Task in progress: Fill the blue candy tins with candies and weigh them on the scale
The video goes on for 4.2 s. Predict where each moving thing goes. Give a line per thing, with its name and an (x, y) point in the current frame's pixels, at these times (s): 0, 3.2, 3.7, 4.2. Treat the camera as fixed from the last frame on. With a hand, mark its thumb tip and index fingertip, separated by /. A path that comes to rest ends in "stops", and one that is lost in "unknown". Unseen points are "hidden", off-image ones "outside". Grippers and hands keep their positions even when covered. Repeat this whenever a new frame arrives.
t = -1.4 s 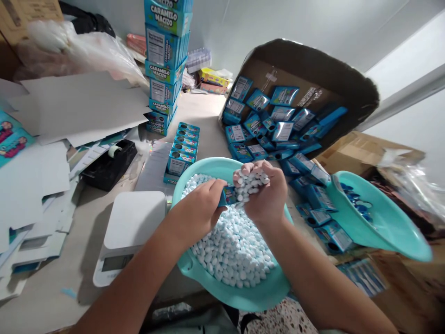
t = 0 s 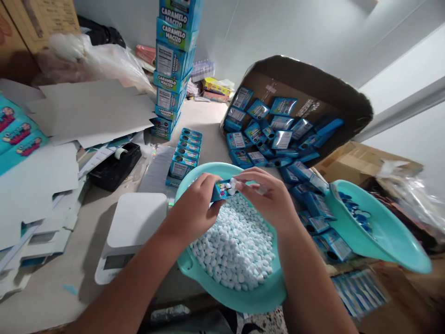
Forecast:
blue candy tin: (222, 190) (97, 201) (126, 205) (126, 206)
left hand: (220, 197)/(225, 183) (109, 214)/(72, 199) (126, 213)/(129, 196) (122, 216)/(116, 204)

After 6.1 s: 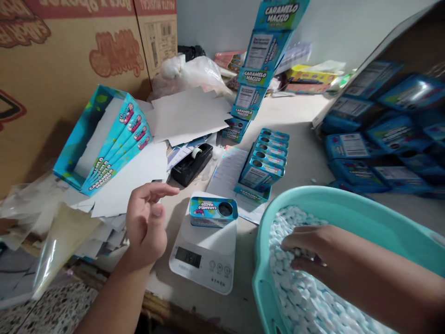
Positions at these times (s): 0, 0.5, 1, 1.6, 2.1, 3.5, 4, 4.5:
blue candy tin: (213, 211) (219, 209) (364, 245) (363, 255) (357, 251) hidden hidden (401, 277)
handful of white candies: hidden hidden hidden outside (439, 239) hidden hidden hidden
left hand: (160, 202)/(168, 188) (219, 218)/(210, 198) (351, 257)/(348, 226) (345, 262)/(348, 233) (359, 268)/(358, 237) unknown

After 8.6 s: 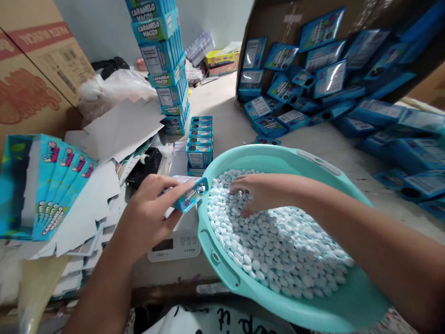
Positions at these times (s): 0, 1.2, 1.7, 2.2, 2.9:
blue candy tin: (191, 195) (143, 194) (153, 193) (189, 185) (162, 186)
left hand: (176, 201)/(195, 183) (124, 186)/(119, 167) (153, 202)/(152, 182) (182, 197)/(200, 184) (161, 197)/(159, 178)
right hand: (242, 214)/(231, 195) (230, 207)/(227, 197) (235, 208)/(228, 196) (237, 212)/(230, 196) unknown

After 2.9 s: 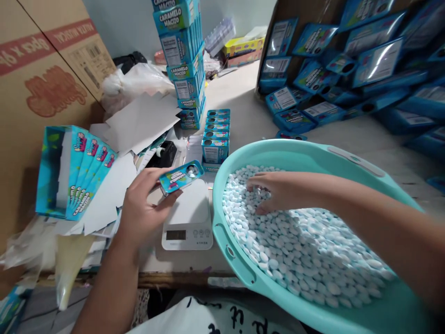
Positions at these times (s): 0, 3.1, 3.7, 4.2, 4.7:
blue candy tin: (181, 177) hidden (214, 145) (219, 154) hidden

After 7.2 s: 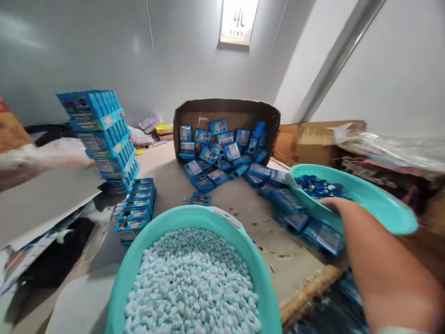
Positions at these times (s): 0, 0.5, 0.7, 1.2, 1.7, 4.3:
handful of dark blue tin caps: hidden hidden hidden (145, 274) (157, 263) (184, 230)

